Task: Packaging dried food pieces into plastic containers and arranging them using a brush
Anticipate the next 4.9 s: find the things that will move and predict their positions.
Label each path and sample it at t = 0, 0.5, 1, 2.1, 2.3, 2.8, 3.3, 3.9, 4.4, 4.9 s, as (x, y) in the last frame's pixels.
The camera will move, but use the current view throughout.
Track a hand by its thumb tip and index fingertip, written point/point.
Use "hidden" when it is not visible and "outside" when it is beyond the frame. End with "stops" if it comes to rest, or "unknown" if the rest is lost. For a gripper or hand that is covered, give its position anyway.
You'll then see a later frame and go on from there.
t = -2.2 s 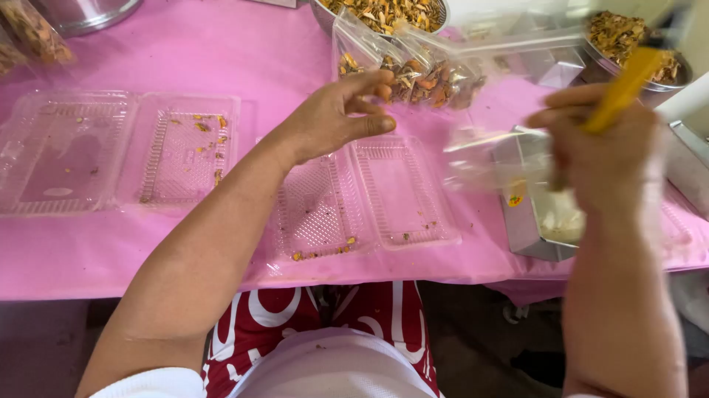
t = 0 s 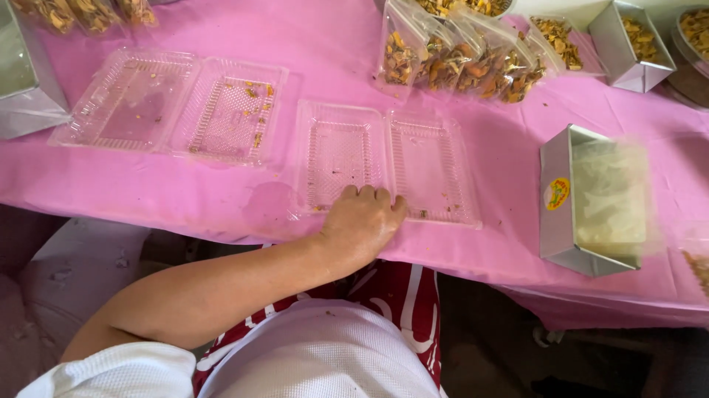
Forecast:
yellow-handled brush: hidden hidden (642, 287) (446, 256) (440, 245) (512, 212) (523, 182) (460, 97) (461, 112) (446, 122)
empty clear clamshell container: (388, 166) (378, 153) (201, 88) (193, 101) (201, 94) stops
clear clamshell container of dried slices: hidden hidden (507, 247) (422, 176) (414, 164) stops
round dried yellow slice: hidden hidden hidden hidden hidden hidden hidden hidden (380, 127) (372, 113)
left hand: (389, 213)/(391, 208) (377, 196)/(385, 193) (204, 111)/(222, 113) (173, 146)/(205, 136) (169, 143)/(209, 132) (360, 182)/(357, 175) (336, 177)/(357, 159) (365, 153)/(372, 145) (374, 137)/(380, 133) (360, 117)/(363, 85)

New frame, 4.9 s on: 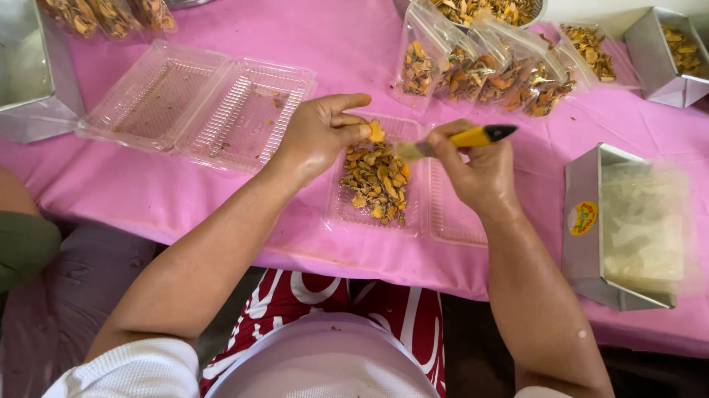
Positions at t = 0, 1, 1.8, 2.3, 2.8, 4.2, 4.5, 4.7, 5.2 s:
yellow-handled brush: (454, 142) (541, 111) (500, 125) (444, 161) (486, 130) (520, 118) (445, 110) (430, 139) (487, 105)
round dried yellow slice: (376, 132) (446, 197) stops
long curved dried yellow slice: hidden hidden (375, 145) (370, 137) (383, 135) (471, 213) stops
left hand: (365, 133)/(369, 99) (439, 156)/(436, 161) (364, 145)/(375, 136) (357, 145)/(383, 108) (373, 138)/(385, 90) (368, 166)/(365, 178) (371, 131)/(371, 128) (356, 123)/(359, 121) (365, 126)/(374, 117)
right hand: (427, 139)/(427, 138) (529, 91)/(518, 100) (476, 111)/(473, 118) (419, 162)/(416, 151) (466, 117)/(464, 113) (502, 100)/(498, 104) (420, 106)/(422, 102) (414, 137)/(415, 138) (473, 89)/(465, 86)

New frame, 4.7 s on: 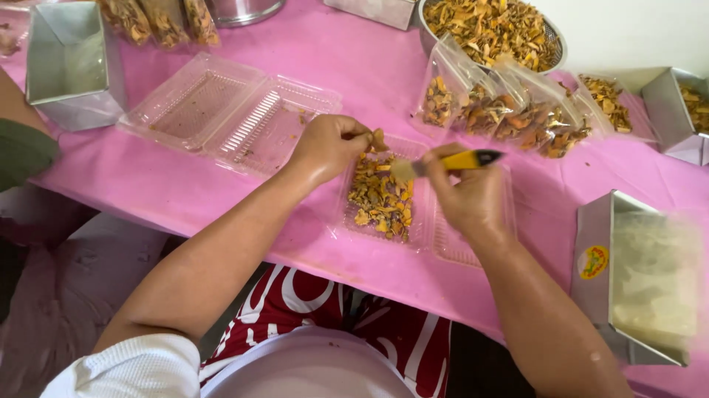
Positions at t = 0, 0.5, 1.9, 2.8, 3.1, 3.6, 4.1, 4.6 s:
yellow-handled brush: (445, 164) (503, 137) (496, 137) (450, 159) (467, 147) (488, 144) (519, 134) (503, 137)
brownish dried slice: (378, 140) (394, 142) (462, 221) stops
dried orange slice: hidden hidden hidden (390, 145) (387, 132) (391, 153) (456, 202) (451, 227)
left hand: (376, 142)/(379, 141) (384, 146)/(394, 139) (437, 197)/(449, 194) (383, 146)/(379, 145) (382, 139)/(389, 135) (380, 157)/(384, 149) (450, 203)/(451, 197) (359, 169)/(361, 183)
right hand: (430, 161)/(431, 161) (492, 121)/(483, 118) (479, 130)/(473, 142) (429, 156)/(429, 156) (447, 145)/(447, 141) (480, 135)/(470, 130) (502, 118)/(494, 127) (484, 127)/(480, 130)

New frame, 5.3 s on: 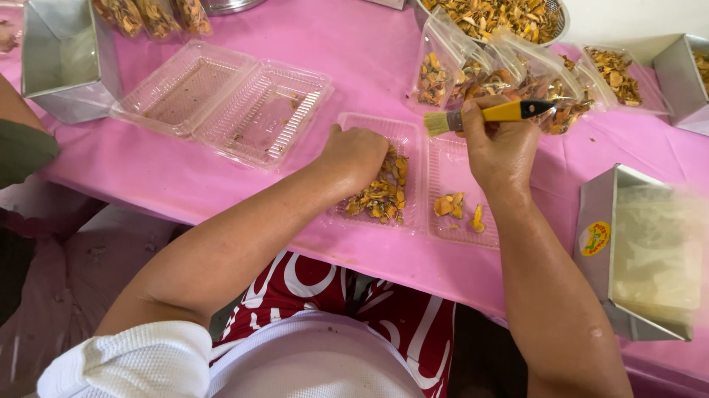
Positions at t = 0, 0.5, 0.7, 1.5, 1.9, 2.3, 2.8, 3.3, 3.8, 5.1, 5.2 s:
yellow-handled brush: (490, 115) (465, 124) (456, 126) (448, 136) (459, 127) (480, 116) (516, 104) (494, 112) (442, 138) (435, 140) (449, 132)
small dried yellow slice: hidden (382, 150) (382, 153) (371, 148) (386, 150) (370, 137) (450, 203) (450, 203) (450, 203) hidden hidden
left hand: (372, 160)/(370, 162) (377, 162)/(382, 138) (370, 162)/(378, 130) (367, 154)/(381, 107) (375, 137)/(403, 114) (363, 132)/(388, 111) (442, 188)/(491, 172) (363, 174)/(360, 182) (364, 150)/(364, 140) (371, 137)/(369, 129) (375, 139)/(375, 131)
right hand: (472, 102)/(469, 105) (435, 115)/(432, 114) (433, 123)/(435, 121) (420, 136)/(420, 131) (443, 119)/(446, 121) (458, 109)/(462, 111) (496, 90)/(493, 100) (473, 101)/(469, 112) (425, 138)/(423, 138) (410, 132)/(414, 130) (423, 122)/(423, 119)

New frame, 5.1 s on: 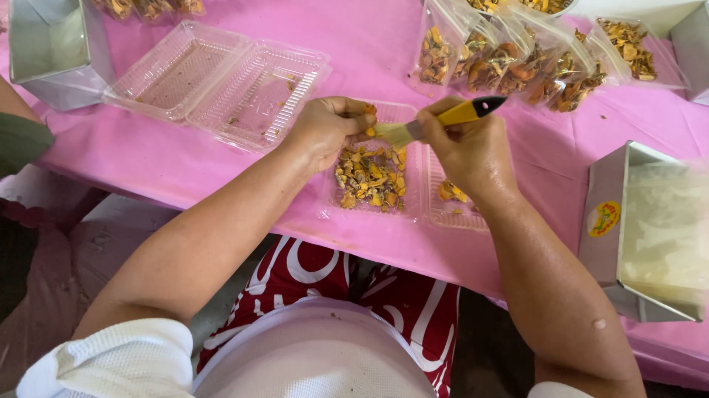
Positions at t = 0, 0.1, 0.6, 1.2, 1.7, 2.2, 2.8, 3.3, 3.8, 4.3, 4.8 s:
yellow-handled brush: (440, 121) (455, 111) (447, 116) (527, 78) (506, 85) (504, 88) (475, 103) (452, 122) (454, 128) (455, 129) (468, 115)
dried reddish-orange slice: (370, 112) (369, 111) (369, 109) (465, 218) stops
narrow dried yellow slice: hidden hidden hidden hidden hidden (372, 145) (372, 119) (377, 112) (376, 105) (379, 112) (380, 120)
left hand: (373, 119)/(371, 112) (378, 122)/(378, 113) (369, 118)/(373, 109) (426, 176)/(471, 176) (329, 173)/(360, 180) (371, 149)/(384, 151) (365, 129)/(367, 100) (373, 118)/(367, 91) (371, 110)/(364, 85) (380, 122)/(371, 85) (376, 122)/(370, 86)
right hand: (414, 113)/(418, 110) (428, 102)/(428, 98) (422, 116)/(422, 112) (509, 61)/(499, 72) (483, 71)/(479, 84) (478, 72)/(472, 86) (452, 90)/(446, 87) (431, 109)/(429, 117) (429, 118)/(417, 122) (434, 116)/(422, 126) (446, 100)/(433, 95)

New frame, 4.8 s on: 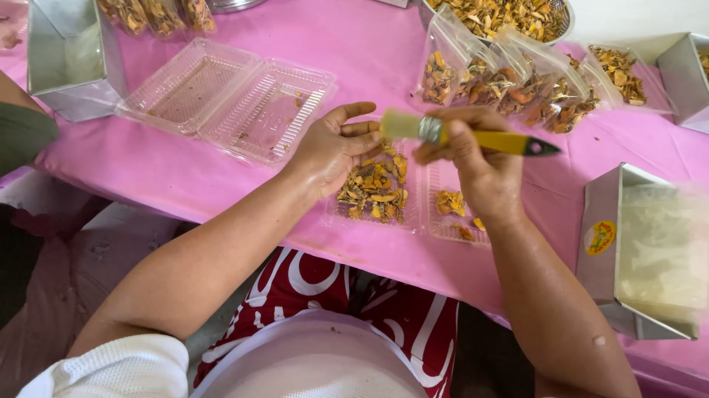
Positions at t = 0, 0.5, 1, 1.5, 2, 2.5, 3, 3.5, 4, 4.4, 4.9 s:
yellow-handled brush: (470, 136) (464, 136) (469, 135) (476, 125) (466, 135) (501, 117) (494, 119) (460, 142) (449, 156) (453, 149) (438, 156)
narrow dried yellow slice: (384, 138) (393, 140) (390, 156) (402, 163) (415, 171) (429, 192) (441, 210) stops
left hand: (380, 139)/(375, 105) (387, 149)/(386, 88) (381, 157)/(396, 111) (371, 170)/(400, 146) (404, 166)/(441, 146) (441, 199)/(449, 199) (359, 178)/(365, 184) (374, 156)/(377, 134) (372, 161)/(371, 129) (373, 157)/(371, 120) (369, 138)/(367, 104)
right hand: (449, 121)/(436, 116) (446, 122)/(435, 125) (459, 121)/(444, 131) (473, 107)/(449, 116) (414, 142)/(417, 140) (474, 102)/(477, 114) (466, 108)/(470, 115) (429, 132)/(429, 132) (418, 149)/(415, 147) (422, 142)/(418, 126) (414, 151)/(409, 154)

